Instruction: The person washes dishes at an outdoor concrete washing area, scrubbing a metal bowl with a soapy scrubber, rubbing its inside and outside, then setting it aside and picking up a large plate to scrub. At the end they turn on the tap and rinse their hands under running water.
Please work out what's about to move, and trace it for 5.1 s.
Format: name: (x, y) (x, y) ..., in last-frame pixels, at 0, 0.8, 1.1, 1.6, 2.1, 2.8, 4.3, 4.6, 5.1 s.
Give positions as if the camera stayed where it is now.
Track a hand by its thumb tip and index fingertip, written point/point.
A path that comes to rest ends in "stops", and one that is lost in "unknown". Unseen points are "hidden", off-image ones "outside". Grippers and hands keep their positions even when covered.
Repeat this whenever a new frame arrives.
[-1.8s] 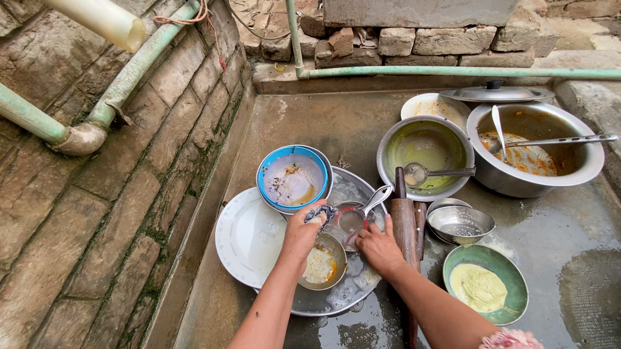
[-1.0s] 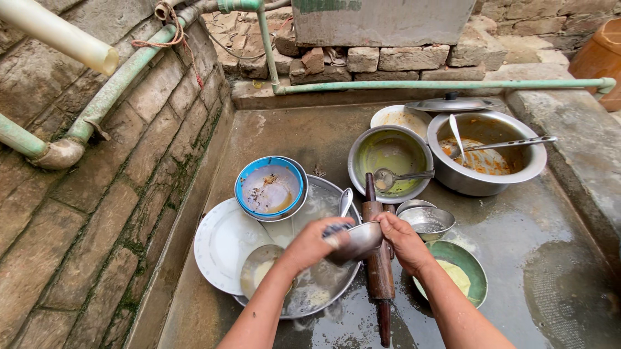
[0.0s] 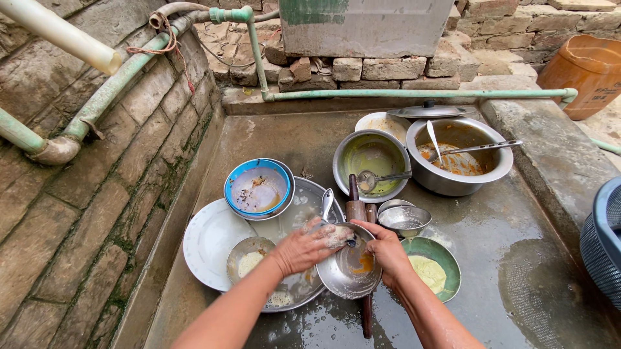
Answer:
small steel bowl: (348, 264) (360, 240) (360, 232) (348, 272) (363, 248) (355, 272) (360, 259) (369, 250) (360, 251)
dark patterned soapy scrubber: (341, 237) (372, 262) (360, 252) (341, 247) (368, 270) (346, 246) (362, 252) (384, 272) (369, 257)
left hand: (323, 250)/(342, 243) (365, 278)/(379, 263) (354, 269)/(368, 251) (319, 255)/(340, 254) (358, 287)/(374, 269) (328, 259)/(351, 254) (356, 257)/(357, 252) (387, 287)/(381, 265) (368, 271)/(376, 260)
right hand: (368, 252)/(352, 223) (377, 238)/(374, 210) (373, 238)/(372, 206) (367, 260)/(348, 233) (385, 244)/(379, 215) (369, 258)/(353, 231) (378, 236)/(372, 223) (391, 233)/(388, 220) (382, 231)/(375, 218)

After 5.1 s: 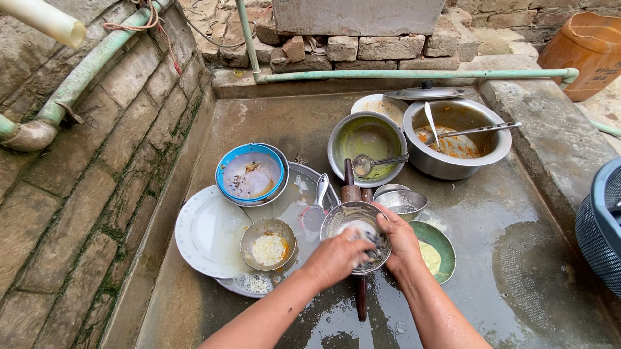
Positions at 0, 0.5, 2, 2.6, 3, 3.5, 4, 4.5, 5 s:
small steel bowl: (356, 237) (357, 236) (365, 234) (348, 257) (349, 251) (349, 212) (350, 239) (346, 203) (340, 206)
dark patterned soapy scrubber: (365, 242) (362, 255) (378, 264) (347, 218) (335, 218) (332, 239) (338, 209) (339, 237) (308, 213)
left hand: (364, 256)/(371, 245) (355, 256)/(360, 253) (385, 266)/(386, 252) (333, 220)/(335, 216) (343, 226)/(336, 228) (339, 217)/(342, 223) (324, 218)/(328, 216) (342, 210)/(349, 213) (325, 217)/(317, 197)
right hand: (378, 216)/(371, 203) (377, 213)/(373, 201) (382, 219)/(379, 204) (353, 225)/(349, 215) (357, 221)/(354, 211) (370, 191)/(369, 181) (353, 219)/(346, 209) (370, 182)/(371, 176) (389, 197)/(356, 206)

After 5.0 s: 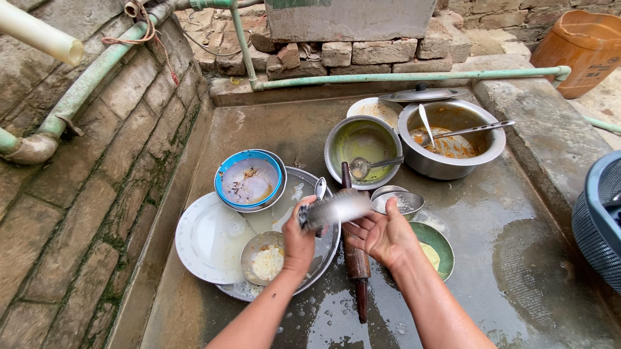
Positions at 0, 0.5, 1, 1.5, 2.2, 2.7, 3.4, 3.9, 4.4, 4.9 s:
small steel bowl: (339, 209) (349, 218) (336, 245) (351, 240) (346, 209) (339, 252) (345, 253) (351, 221) (346, 262) (346, 210)
dark patterned soapy scrubber: (308, 217) (345, 223) (327, 206) (340, 197) (321, 232) (321, 199) (333, 220) (332, 236) (328, 236) (332, 228)
left hand: (324, 220)/(316, 200) (364, 246)/(360, 208) (332, 196)/(334, 206) (339, 186)/(342, 187) (300, 209)/(317, 203) (320, 182)/(330, 187) (328, 230)/(319, 222) (345, 225)/(347, 238) (320, 236)/(320, 236) (344, 219)/(346, 227)
right hand: (387, 199)/(354, 209) (379, 204)/(357, 202) (351, 219)/(339, 225) (362, 213)/(363, 233) (390, 195)/(366, 192) (359, 241)/(347, 221) (351, 225)/(345, 214) (370, 204)/(367, 190) (352, 239)/(340, 226) (365, 194)/(363, 181)

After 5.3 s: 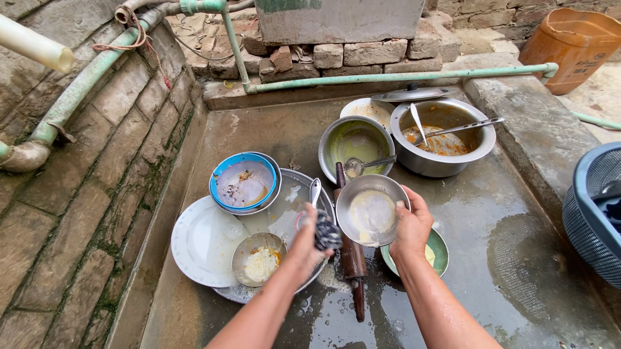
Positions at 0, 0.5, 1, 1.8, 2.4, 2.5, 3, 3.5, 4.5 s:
small steel bowl: (373, 210) (354, 225) (353, 223) (360, 225) (341, 267) (343, 266) (360, 237) (368, 229) (347, 281)
dark patterned soapy scrubber: (326, 233) (358, 247) (339, 234) (339, 239) (329, 235) (334, 236) (342, 230) (355, 246) (352, 240)
left hand: (312, 206)/(333, 222) (363, 267)/(366, 248) (337, 250)/(350, 245) (344, 256)/(352, 248) (310, 250)/(335, 247) (316, 251)/(339, 244) (371, 267)/(357, 230) (373, 259)/(367, 255) (336, 241)/(336, 236)
right hand: (397, 203)/(399, 187) (373, 211)/(367, 194) (374, 223)/(367, 191) (380, 226)/(369, 190) (357, 249)/(339, 225) (360, 247)/(341, 224) (377, 218)/(372, 202) (388, 213)/(386, 197) (354, 248)/(345, 236)

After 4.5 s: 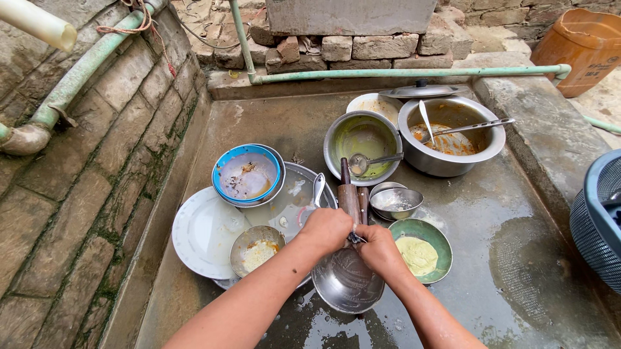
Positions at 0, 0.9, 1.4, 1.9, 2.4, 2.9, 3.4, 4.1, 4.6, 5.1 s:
small steel bowl: (347, 277) (359, 225) (354, 245) (355, 217) (367, 199) (397, 190) stops
dark patterned soapy scrubber: (353, 237) (333, 238) (332, 220) (331, 232) (352, 235) (370, 258) (411, 259) (395, 258) (313, 220) (264, 217)
left hand: (338, 237)/(337, 232) (347, 231)/(350, 242) (331, 230)/(324, 227) (343, 222)/(346, 234) (362, 218)/(367, 227) (376, 240)/(377, 243) (424, 266)/(412, 241) (394, 256)/(395, 246) (307, 213)/(312, 206) (259, 211)/(262, 204)
right hand: (355, 245)/(347, 233) (380, 209)/(377, 197) (362, 227)/(355, 214) (375, 202)/(373, 189) (395, 207)/(394, 198) (415, 202)/(414, 206) (407, 203)/(418, 197) (428, 216)/(425, 209) (346, 233)/(344, 225) (291, 258)/(296, 249)

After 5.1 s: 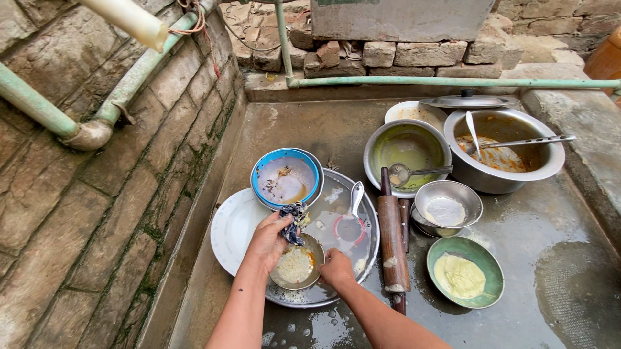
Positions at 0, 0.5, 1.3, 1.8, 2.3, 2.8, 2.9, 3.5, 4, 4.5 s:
small steel bowl with food residue: (296, 262) (331, 246) (343, 233) (342, 218) (335, 236) (335, 242) (334, 244) (334, 258) (348, 233) (388, 202)
dark patterned soapy scrubber: (294, 222) (296, 228) (293, 220) (308, 226) hidden hidden hidden (317, 242) (316, 216) (355, 204)
left hand: (289, 215)/(292, 209) (293, 222)/(298, 215) (288, 213)/(292, 206) (306, 219)/(308, 209) (325, 242)/(329, 233) (325, 264)/(323, 256) (334, 267)/(335, 264) (316, 233)/(315, 225) (315, 207)/(314, 200) (352, 198)/(358, 196)
right hand: (317, 266)/(322, 257) (352, 252)/(360, 241) (356, 251)/(359, 236) (363, 230)/(371, 207) (353, 253)/(354, 227) (358, 257)/(356, 229) (357, 259)/(354, 230) (356, 266)/(352, 237) (373, 244)/(377, 208) (407, 215)/(422, 178)

